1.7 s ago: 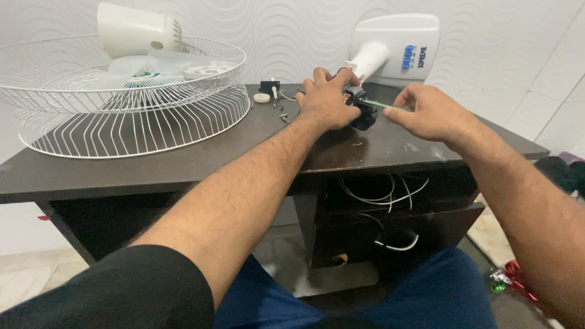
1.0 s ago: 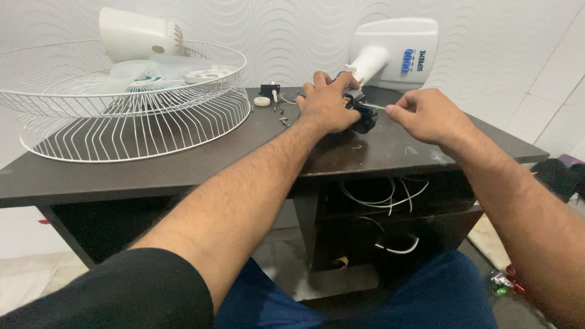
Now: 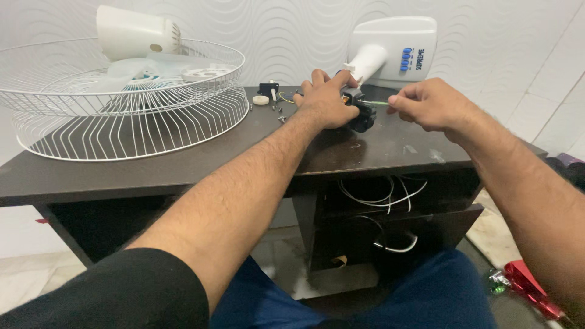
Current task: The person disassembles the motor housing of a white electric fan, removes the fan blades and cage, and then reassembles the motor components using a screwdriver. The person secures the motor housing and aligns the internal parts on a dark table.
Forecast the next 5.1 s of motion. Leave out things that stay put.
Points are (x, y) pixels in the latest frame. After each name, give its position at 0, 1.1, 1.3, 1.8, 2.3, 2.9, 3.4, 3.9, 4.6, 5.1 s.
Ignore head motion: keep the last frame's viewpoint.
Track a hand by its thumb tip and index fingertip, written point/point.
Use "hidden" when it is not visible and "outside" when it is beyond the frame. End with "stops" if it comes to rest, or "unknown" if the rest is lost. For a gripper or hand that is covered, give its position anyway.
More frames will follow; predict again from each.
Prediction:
green screwdriver: (384, 104) (380, 105) (380, 105) (385, 107) (400, 96) (390, 96) (390, 97) (388, 98) (363, 80) (368, 78)
left hand: (350, 117)/(353, 86) (354, 116)/(353, 85) (360, 115)/(353, 85) (360, 115)/(355, 84) (356, 122)/(351, 79) (362, 120)/(357, 84) (363, 116)/(360, 81) (354, 120)/(356, 81) stops
right hand: (392, 103)/(393, 117) (386, 106)/(396, 116) (387, 110)/(397, 115) (392, 111)/(396, 114) (382, 108)/(392, 109) (369, 116)/(382, 108) (366, 113)/(382, 104) (372, 104)/(379, 104) (358, 100)/(367, 100) (365, 96)/(368, 103)

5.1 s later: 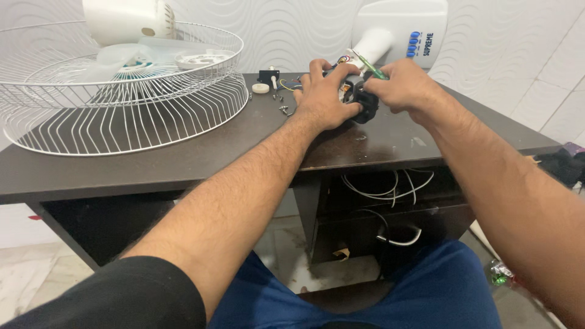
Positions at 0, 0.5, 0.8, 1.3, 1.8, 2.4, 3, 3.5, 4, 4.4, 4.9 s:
green screwdriver: (373, 69) (369, 69) (370, 70) (378, 79) (366, 78) (396, 79) (378, 82) (393, 76) (375, 83) (355, 99) (354, 98)
black fan motor on white stand: (356, 99) (354, 96) (355, 100) (353, 95) (352, 98) (354, 97) (351, 100) (355, 98) (337, 96) (325, 96) (325, 96)
left hand: (358, 114)/(356, 73) (359, 112)/(356, 73) (356, 116)/(354, 76) (353, 117)/(352, 72) (357, 116)/(351, 74) (356, 113)/(350, 69) (349, 116)/(351, 72) (351, 113)/(350, 72) (338, 111)/(339, 72) (322, 113)/(329, 74) (326, 98)/(331, 71)
right hand: (370, 88)/(373, 95) (361, 91)/(368, 91) (363, 89)/(369, 97) (361, 96)/(368, 92) (364, 99)/(372, 91) (387, 87)/(388, 96) (371, 93)/(380, 96) (380, 82)/(386, 85) (365, 92)/(359, 92) (348, 109)/(355, 108) (350, 108)/(358, 109)

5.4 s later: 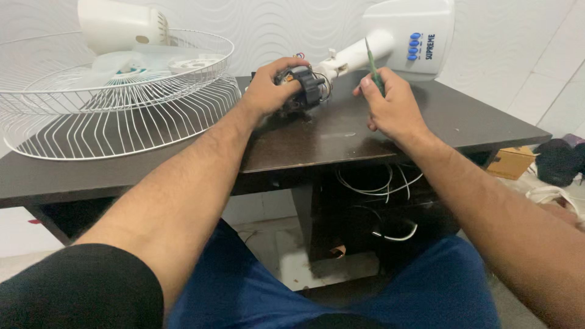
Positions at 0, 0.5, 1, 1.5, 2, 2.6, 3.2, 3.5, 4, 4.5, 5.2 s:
green screwdriver: (374, 71) (371, 79) (329, 76) (324, 78) (335, 71) (323, 64) (373, 100) (362, 112) stops
small metal screw: hidden hidden hidden hidden hidden hidden (374, 130) (374, 130) (387, 126) (376, 127) (329, 91)
right hand: (364, 80)/(363, 89) (360, 87)/(360, 95) (318, 84)/(310, 76) (314, 86)/(314, 89) (325, 79)/(321, 82) (319, 77)/(318, 75) (375, 106)/(380, 100) (384, 124)/(385, 115) (397, 124)/(391, 119) (386, 130)/(381, 124) (353, 115)/(355, 117)

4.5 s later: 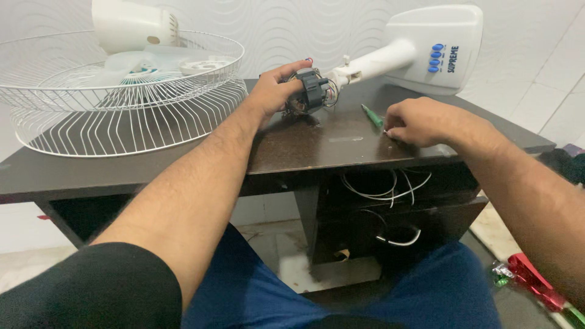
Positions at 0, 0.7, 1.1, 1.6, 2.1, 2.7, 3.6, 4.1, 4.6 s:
green screwdriver: (374, 117) (374, 117) (374, 117) (374, 117) (374, 117) (373, 62) (358, 79) (342, 71) (334, 74)
black fan motor on white stand: (307, 90) (306, 92) (309, 93) (309, 93) (312, 94) (315, 94) stops
small metal screw: (386, 133) (340, 96) (312, 73) (312, 74) hidden hidden hidden hidden hidden
right hand: (394, 135)/(390, 128) (362, 120)/(364, 121) (318, 74)/(318, 73) (318, 76)/(320, 78) (359, 89)/(376, 93) (385, 74)/(379, 62) (357, 77)/(366, 71) (347, 56)/(363, 56) (343, 71)/(363, 80)

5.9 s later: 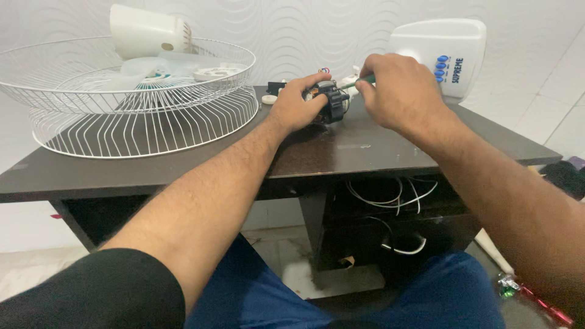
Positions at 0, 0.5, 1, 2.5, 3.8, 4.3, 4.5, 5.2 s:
green screwdriver: (364, 80) (366, 85) (370, 92) (385, 109) (373, 111) (364, 106) stops
black fan motor on white stand: (329, 102) (329, 100) (332, 102) (345, 113) (345, 117) stops
left hand: (324, 99)/(328, 76) (325, 97)/(328, 75) (330, 99)/(334, 79) (342, 113)/(351, 84) (343, 116)/(352, 88) stops
right hand: (358, 84)/(368, 78) (366, 90)/(382, 90) (369, 96)/(382, 94) (382, 111)/(383, 104) (380, 105)/(373, 120) (371, 114)/(375, 112) stops

